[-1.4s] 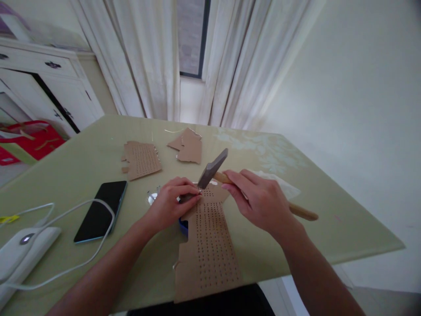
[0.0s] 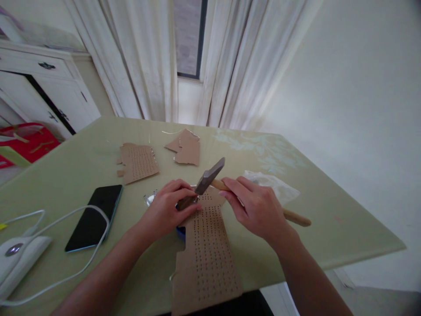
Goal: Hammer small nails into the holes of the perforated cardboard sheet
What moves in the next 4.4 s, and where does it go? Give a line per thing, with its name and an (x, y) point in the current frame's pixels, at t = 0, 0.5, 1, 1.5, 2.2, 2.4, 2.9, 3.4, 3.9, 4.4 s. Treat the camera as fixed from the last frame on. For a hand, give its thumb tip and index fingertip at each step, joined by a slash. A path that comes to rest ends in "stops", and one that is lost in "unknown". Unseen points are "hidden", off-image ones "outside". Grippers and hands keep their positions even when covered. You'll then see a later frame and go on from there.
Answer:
hammer with wooden handle: (220, 185) (210, 192) (213, 193) (251, 173) (260, 169) (255, 168) (237, 172) (227, 177) (225, 179) (226, 182)
small metal nail: hidden hidden hidden hidden hidden (164, 193) (193, 192) (197, 196) stops
left hand: (200, 206)/(197, 198) (201, 209)/(198, 194) (203, 210)/(199, 190) (162, 184)/(152, 192) (160, 195)/(160, 197) (160, 194)/(160, 198) (188, 191)/(188, 189) (194, 195)/(194, 195) (195, 195)/(196, 195) (196, 196)/(198, 197)
right hand: (221, 193)/(220, 186) (214, 198)/(214, 193) (217, 197)/(216, 195) (247, 177)/(245, 175) (257, 173)/(252, 169) (253, 174)/(248, 171) (236, 176)/(232, 178) (226, 181)/(225, 187) (224, 182)/(225, 190) (226, 187)/(224, 186)

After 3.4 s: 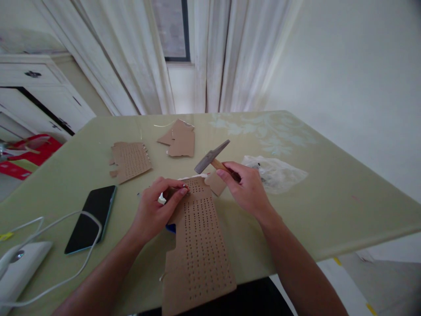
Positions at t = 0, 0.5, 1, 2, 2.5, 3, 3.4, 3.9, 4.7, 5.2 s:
hammer with wooden handle: (219, 166) (217, 168) (216, 172) (205, 179) (207, 173) (203, 185) (206, 185) (220, 172) (269, 146) (263, 148)
left hand: (184, 189)/(185, 189) (185, 189)/(186, 189) (186, 190)/(189, 190) (189, 191)/(193, 193) (189, 191)/(193, 192) (187, 194)/(192, 197) (196, 200)/(194, 187) (190, 194)/(188, 181) (151, 185)/(150, 191) (156, 175)/(158, 175)
right hand: (218, 170)/(219, 177) (216, 172)/(219, 180) (217, 178)/(215, 176) (210, 186)/(209, 178) (210, 182)/(209, 172) (211, 191)/(209, 182) (211, 189)/(209, 181) (223, 180)/(218, 168) (267, 151)/(258, 149) (260, 153)/(253, 151)

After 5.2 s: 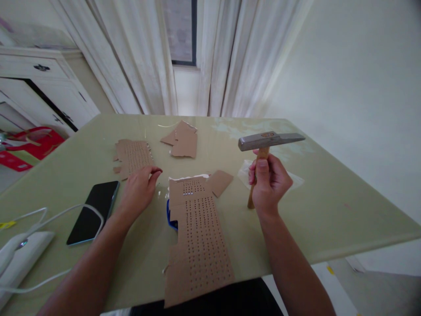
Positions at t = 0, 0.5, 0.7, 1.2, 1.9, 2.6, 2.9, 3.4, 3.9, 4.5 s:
hammer with wooden handle: (263, 153) (256, 155) (253, 156) (251, 156) (238, 160) (220, 175) (216, 174) (208, 184) (216, 170) (215, 173)
small metal nail: (160, 172) (193, 187) (194, 189) (195, 189) stops
left hand: (158, 173)/(160, 173) (188, 185)/(192, 186) (188, 185)/(192, 186) (191, 185)/(193, 186) (193, 189)/(196, 189) (195, 190)/(198, 192) (195, 190)/(198, 192) (191, 191)/(197, 196) (196, 190)/(199, 191) (196, 192)/(199, 193)
right hand: (261, 158)/(254, 156) (254, 161)/(248, 158) (251, 162)/(246, 158) (250, 163)/(244, 158) (236, 165)/(233, 162) (223, 183)/(220, 172) (218, 183)/(217, 173) (212, 190)/(214, 183) (217, 180)/(216, 168) (215, 182)/(216, 174)

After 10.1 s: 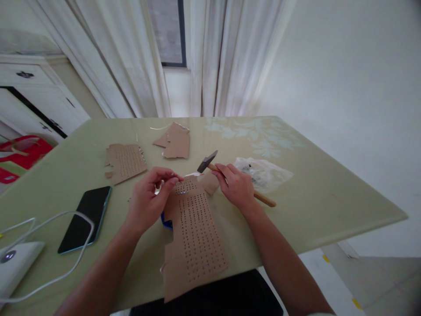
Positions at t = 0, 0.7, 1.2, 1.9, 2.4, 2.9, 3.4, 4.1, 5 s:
hammer with wooden handle: (213, 168) (212, 169) (211, 169) (210, 163) (203, 175) (208, 170) (208, 172) (215, 164) (210, 167)
small metal nail: (180, 180) (189, 185) (190, 185) (193, 185) (192, 188) (193, 187) (194, 190) hidden hidden
left hand: (175, 177)/(175, 175) (186, 186)/(188, 185) (188, 187)/(189, 185) (191, 186)/(193, 186) (191, 188)/(193, 190) (191, 188)/(194, 191) (197, 195)/(193, 179) (140, 187)/(133, 194) (157, 187)/(158, 191)
right hand: (214, 171)/(215, 167) (212, 172)/(213, 169) (212, 172)/(213, 168) (211, 170)/(211, 164) (206, 178)/(211, 177) (208, 177)/(211, 172) (208, 180)/(210, 175) (216, 168)/(215, 162) (213, 171)/(212, 167)

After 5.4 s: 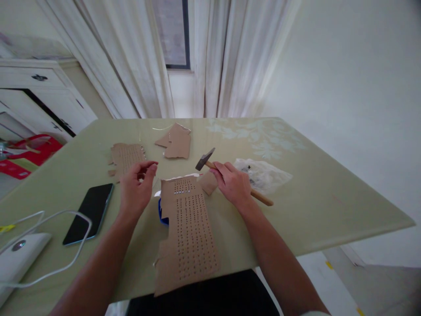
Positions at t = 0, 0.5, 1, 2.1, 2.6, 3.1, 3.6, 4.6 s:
hammer with wooden handle: (211, 165) (212, 166) (212, 167) (211, 167) (211, 167) (214, 165) (208, 176) (212, 171)
small metal nail: (157, 164) (187, 180) (189, 185) (191, 187) (192, 187) (193, 186) stops
left hand: (154, 165)/(155, 164) (184, 177)/(184, 179) (186, 183)/(188, 184) (187, 185)/(190, 186) (189, 186)/(191, 187) (191, 186)/(194, 186) (193, 186)/(196, 187) (196, 189)/(197, 188)
right hand: (211, 169)/(212, 165) (212, 169)/(213, 167) (212, 169)/(213, 166) (211, 171)/(213, 169) (210, 171)/(212, 167) (215, 167)/(215, 165) (208, 180)/(211, 174) (213, 177)/(215, 171)

